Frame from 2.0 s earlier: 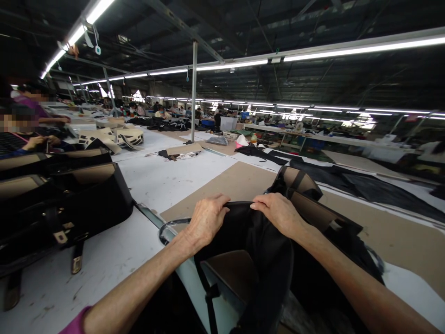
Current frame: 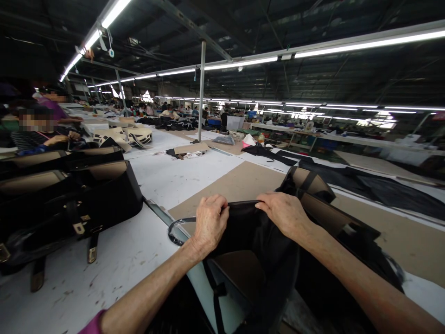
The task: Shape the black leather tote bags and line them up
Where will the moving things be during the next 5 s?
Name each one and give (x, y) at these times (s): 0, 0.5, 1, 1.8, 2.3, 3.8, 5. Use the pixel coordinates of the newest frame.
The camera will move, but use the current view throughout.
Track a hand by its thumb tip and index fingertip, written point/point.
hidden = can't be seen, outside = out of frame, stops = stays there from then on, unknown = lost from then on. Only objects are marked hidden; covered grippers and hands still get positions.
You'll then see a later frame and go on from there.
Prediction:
black leather tote bag with tan lining: (250, 269) (251, 269) (253, 270) (253, 271) (255, 270) (241, 274) (250, 270)
left hand: (225, 209)/(226, 212) (225, 210)/(226, 213) (224, 210)/(230, 211) (235, 218)/(238, 223) (231, 210)/(232, 212) (212, 216)/(214, 212) (222, 216)/(223, 224)
right hand: (258, 204)/(263, 210) (245, 203)/(255, 215) (246, 202)/(255, 213) (260, 210)/(264, 214) (256, 210)/(258, 212) (224, 214)/(221, 213) (249, 197)/(244, 199)

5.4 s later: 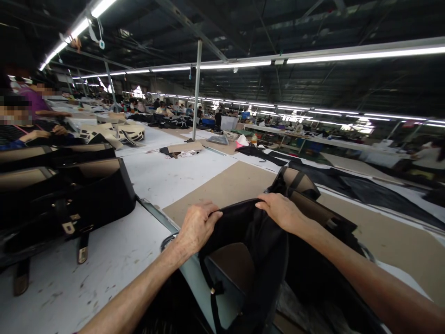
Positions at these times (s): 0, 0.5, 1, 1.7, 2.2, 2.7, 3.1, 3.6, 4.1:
black leather tote bag with tan lining: (247, 262) (249, 257) (258, 264) (277, 278) (286, 291) (267, 333) outside (217, 272) (212, 231)
left hand: (220, 212)/(220, 222) (228, 207)/(220, 218) (221, 219)/(213, 223) (235, 211)/(227, 220) (239, 217)/(233, 229) (242, 216)/(232, 220) (178, 225)/(180, 223) (195, 230)/(193, 219) (179, 207)/(188, 200)
right hand: (258, 204)/(259, 207) (269, 193)/(268, 206) (265, 212)/(269, 221) (273, 215)/(285, 229) (266, 224)/(260, 212) (233, 277)/(222, 270) (249, 294)/(224, 273) (259, 201)/(255, 187) (262, 234)/(260, 225)

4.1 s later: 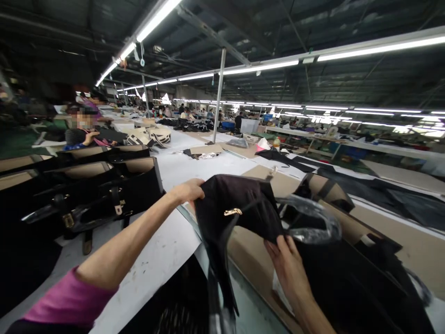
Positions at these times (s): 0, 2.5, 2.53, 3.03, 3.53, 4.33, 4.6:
left hand: (203, 201)/(210, 196) (175, 225)/(213, 213) (185, 221)/(221, 210) (258, 257)/(287, 249) (268, 244)/(300, 241) (252, 237)/(277, 236) (264, 247)/(289, 249)
right hand: (281, 236)/(279, 227) (256, 291)/(251, 261) (256, 291)/(251, 261) (298, 244)/(280, 247) (310, 296)/(307, 271) (309, 282)/(296, 275) (321, 281)/(304, 277)

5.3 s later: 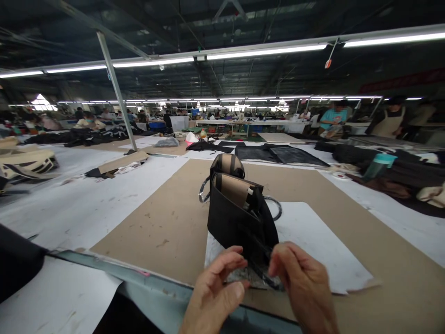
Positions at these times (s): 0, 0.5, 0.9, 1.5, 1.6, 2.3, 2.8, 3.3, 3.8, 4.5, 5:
black leather tote bag with tan lining: (241, 218) (241, 215) (232, 214) (214, 226) (211, 226) (217, 229) (221, 239) (224, 238) stops
left hand: (238, 282)/(241, 257) (277, 258)/(246, 226) (217, 250)/(225, 230) (181, 295)/(183, 264) (180, 295)/(181, 261) (206, 200)/(211, 195) (189, 211)/(204, 208) (212, 203)/(210, 203) (216, 201)/(212, 201) stops
right hand: (277, 245)/(275, 269) (271, 250)/(264, 228) (230, 227)/(225, 209) (214, 247)/(208, 235) (233, 257)/(229, 255) (238, 223)/(234, 208) (256, 223)/(242, 214) (256, 220)/(244, 210) (262, 217)/(255, 206) (260, 209)/(258, 207) (260, 204)/(259, 208)

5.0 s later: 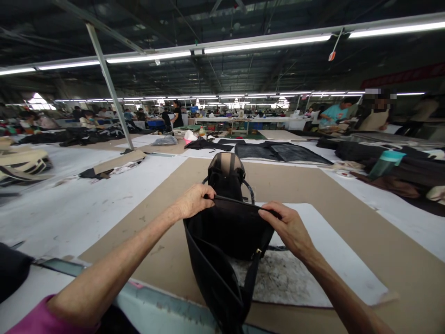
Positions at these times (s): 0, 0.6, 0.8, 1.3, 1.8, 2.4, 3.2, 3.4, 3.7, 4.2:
left hand: (214, 204)/(211, 205) (212, 203)/(211, 204) (212, 204)/(211, 204) (213, 204)/(211, 204) (212, 202)/(209, 202) (207, 200)/(209, 195) (210, 199)/(213, 198) stops
right hand: (263, 211)/(261, 215) (245, 204)/(244, 207) (246, 209)/(244, 211) (245, 206)/(247, 211) (234, 201)/(238, 210) (221, 199)/(223, 205) (215, 196)/(217, 201) (218, 196)/(221, 203) (256, 206)/(258, 214) (259, 209)/(262, 218)

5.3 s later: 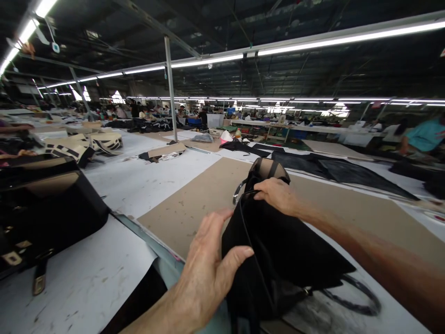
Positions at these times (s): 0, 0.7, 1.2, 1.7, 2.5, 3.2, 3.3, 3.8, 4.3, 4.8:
black leather tote bag with tan lining: (282, 255) (251, 266) (253, 265) (252, 264) (248, 268) (247, 264) (246, 263) (250, 263) (252, 264) (252, 260)
left hand: (242, 247)/(231, 213) (211, 243)/(216, 234) (210, 231)/(216, 222) (210, 224)/(218, 224) (212, 227)/(216, 218) (218, 224)/(221, 228) (218, 224)/(222, 228) (219, 226)/(222, 234) (232, 230)/(230, 220) (240, 218)/(238, 222)
right hand: (258, 196)/(259, 200) (299, 232)/(308, 240) unknown

